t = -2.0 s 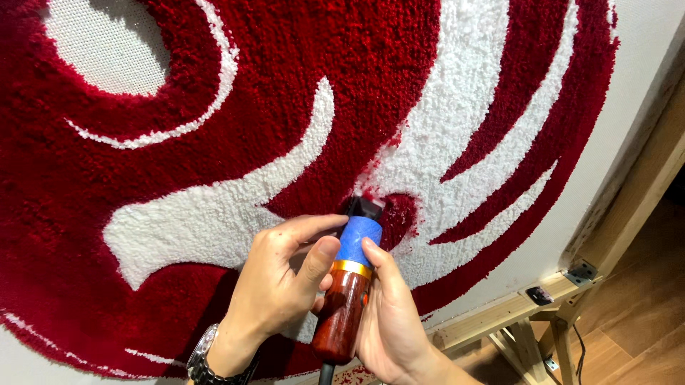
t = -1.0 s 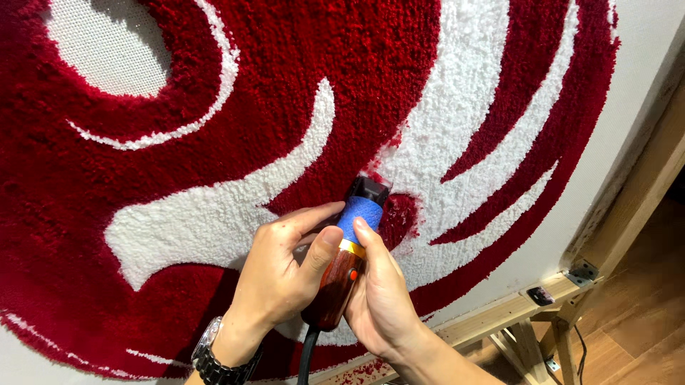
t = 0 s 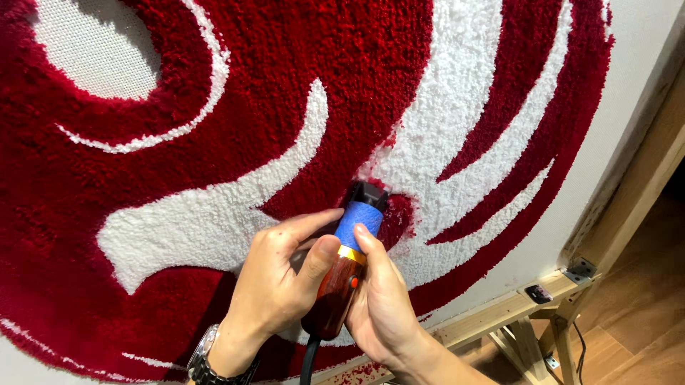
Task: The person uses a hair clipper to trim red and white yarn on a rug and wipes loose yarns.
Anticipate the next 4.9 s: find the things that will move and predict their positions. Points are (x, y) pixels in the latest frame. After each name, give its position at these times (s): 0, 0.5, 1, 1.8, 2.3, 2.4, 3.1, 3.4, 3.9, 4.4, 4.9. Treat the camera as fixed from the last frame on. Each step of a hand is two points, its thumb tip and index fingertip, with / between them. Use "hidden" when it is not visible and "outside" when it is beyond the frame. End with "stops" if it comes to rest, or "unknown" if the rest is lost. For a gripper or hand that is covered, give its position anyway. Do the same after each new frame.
red-brown hair clipper with blue grip tape: (349, 255) (347, 248) (350, 253) (355, 244) (359, 242) (360, 242) (359, 248) (360, 242) (364, 242) (370, 269) (385, 272)
left hand: (337, 243)/(344, 214) (335, 235)/(342, 209) (335, 238)/(344, 215) (340, 230)/(347, 207) (343, 227)/(352, 204) (345, 226)/(354, 204) (343, 230)/(351, 206) (345, 227)/(352, 203) (348, 222)/(356, 199) (362, 233)/(375, 241) (375, 236)/(398, 234)
right hand: (359, 226)/(326, 239) (357, 221)/(329, 234) (360, 226)/(313, 239) (365, 218)/(323, 231) (368, 214)/(321, 228) (370, 215)/(321, 228) (367, 221)/(336, 235) (369, 216)/(344, 229) (374, 213)/(339, 227) (362, 239)/(357, 236) (387, 265)/(365, 236)

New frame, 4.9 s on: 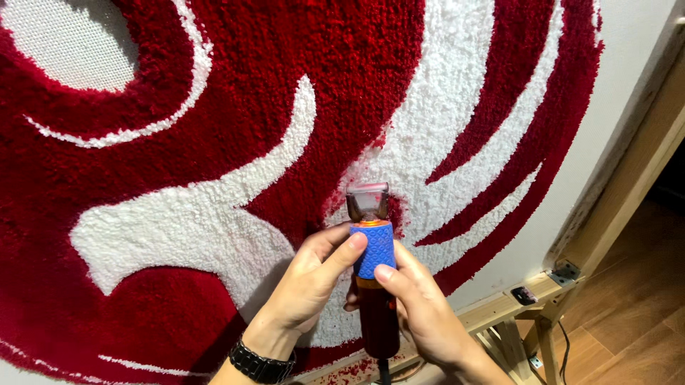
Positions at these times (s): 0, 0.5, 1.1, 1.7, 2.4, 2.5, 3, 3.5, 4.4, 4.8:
red-brown hair clipper with blue grip tape: (375, 275) (403, 265) (493, 242) (510, 247) (377, 257) (372, 255) (369, 252) (376, 251) (407, 246) (370, 254)
left hand: (365, 237)/(389, 236) (379, 239)/(394, 228) (445, 206)/(424, 212) (443, 231)/(442, 229) (370, 218)/(378, 213) (361, 214)/(366, 225) (365, 210)/(367, 206) (357, 223)/(356, 210) (384, 232)/(365, 208) (371, 229)/(341, 207)
right hand: (377, 268)/(355, 237) (395, 266)/(383, 252) (469, 244)/(478, 239) (486, 246)/(491, 237) (376, 218)/(358, 232) (369, 216)/(353, 230) (371, 207)/(350, 236) (385, 207)/(358, 240) (426, 205)/(383, 238) (372, 207)/(346, 221)

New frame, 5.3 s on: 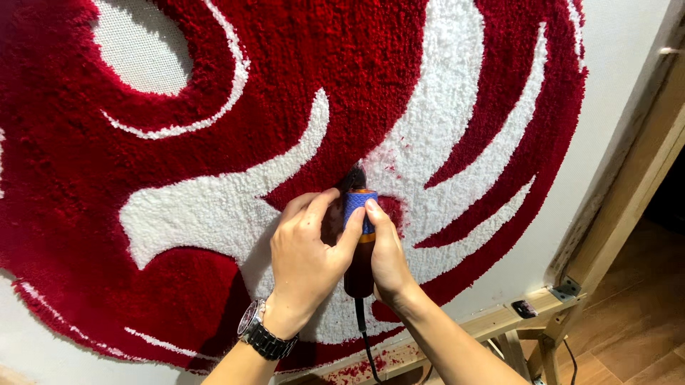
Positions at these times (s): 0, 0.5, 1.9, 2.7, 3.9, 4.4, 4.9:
red-brown hair clipper with blue grip tape: (361, 236) (367, 230) (376, 223) (381, 216) (358, 244) (348, 239) (351, 233)
left hand: (362, 213)/(337, 195) (370, 209)/(343, 189) (377, 201)/(350, 183) (384, 193)/(357, 174) (352, 221)/(357, 210) (340, 219)/(347, 206) (344, 213)/(349, 202)
right hand: (368, 198)/(343, 207) (371, 192)/(341, 199) (378, 187)/(360, 206) (386, 174)/(360, 191) (359, 221)/(335, 213) (347, 215)/(328, 206) (350, 211)/(330, 203)

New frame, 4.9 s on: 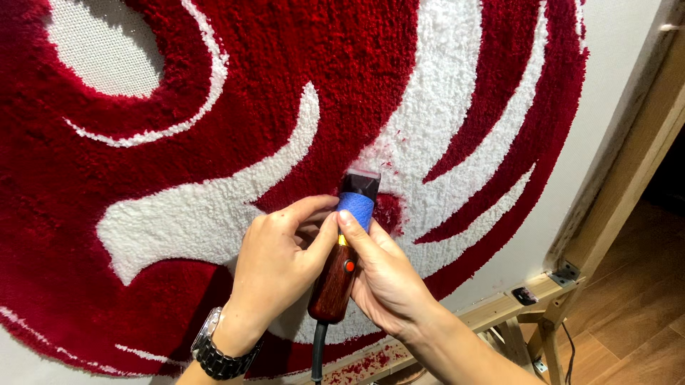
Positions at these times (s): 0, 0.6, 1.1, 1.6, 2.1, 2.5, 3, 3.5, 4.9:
red-brown hair clipper with blue grip tape: (346, 241) (353, 233) (361, 239) (365, 231) (370, 225) (369, 232) (367, 225) (368, 220) (423, 211)
left hand: (337, 221)/(342, 207) (347, 212)/(349, 198) (354, 218)/(352, 207) (359, 212)/(356, 200) (365, 206)/(361, 192) (362, 213)/(360, 202) (360, 205)/(358, 195) (361, 200)/(359, 190) (395, 223)/(387, 178)
right hand: (343, 216)/(322, 208) (352, 207)/(327, 201) (362, 210)/(324, 209) (365, 201)/(332, 200) (372, 194)/(339, 192) (369, 198)/(333, 206) (368, 191)/(335, 202) (370, 186)/(337, 198) (413, 183)/(410, 216)

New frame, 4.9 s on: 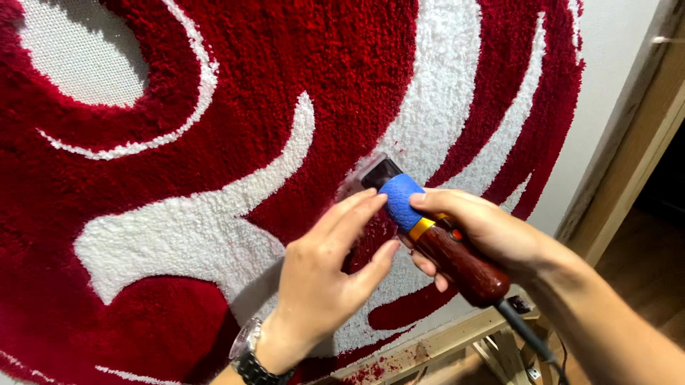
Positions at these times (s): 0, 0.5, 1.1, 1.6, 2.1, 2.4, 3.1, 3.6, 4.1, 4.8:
red-brown hair clipper with blue grip tape: (422, 228) (416, 213) (412, 213) (406, 209) (402, 207) (406, 210) (414, 225) (408, 226) (402, 225) (399, 224)
left hand: (394, 244)/(385, 196) (397, 253)/(379, 194) (395, 253)/(377, 196) (390, 251)/(372, 195) (387, 248)/(370, 193) (389, 250)/(371, 195) (393, 262)/(377, 211) (391, 262)/(374, 213) (387, 260)/(368, 213) (383, 259)/(367, 212)
right hand: (412, 199)/(409, 233) (404, 181)/(406, 236) (399, 179)/(405, 232) (393, 179)/(400, 231) (390, 176)/(396, 223) (392, 179)/(400, 223) (400, 195)/(403, 234) (395, 199)/(394, 233) (389, 197)/(395, 232) (386, 197)/(394, 232)

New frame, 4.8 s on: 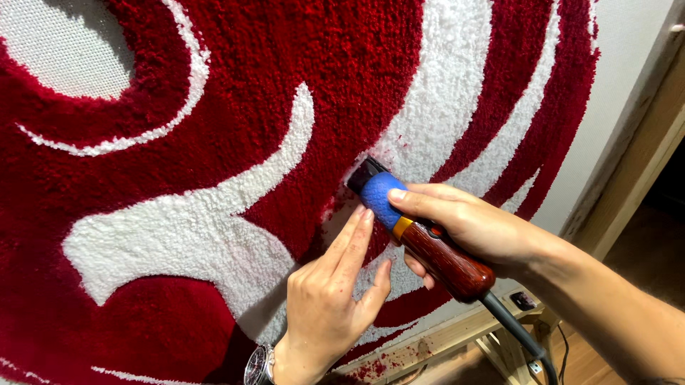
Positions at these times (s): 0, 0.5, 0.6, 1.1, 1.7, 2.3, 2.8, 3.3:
red-brown hair clipper with blue grip tape: (404, 226) (404, 236) (402, 234) (396, 229) (414, 232) (413, 216) (448, 229) (469, 227)
left hand: (386, 262)/(369, 213) (387, 267)/(370, 224) (385, 266)/(367, 221) (381, 262)/(364, 217) (394, 265)/(379, 220) (397, 250)/(379, 204) (377, 214)/(359, 187) (390, 200)/(373, 158)
right hand: (389, 197)/(398, 233) (390, 205)/(392, 242) (388, 203)/(390, 239) (382, 199)/(391, 237) (400, 204)/(406, 243) (399, 183)/(409, 228) (437, 196)/(438, 239) (474, 210)/(434, 188)

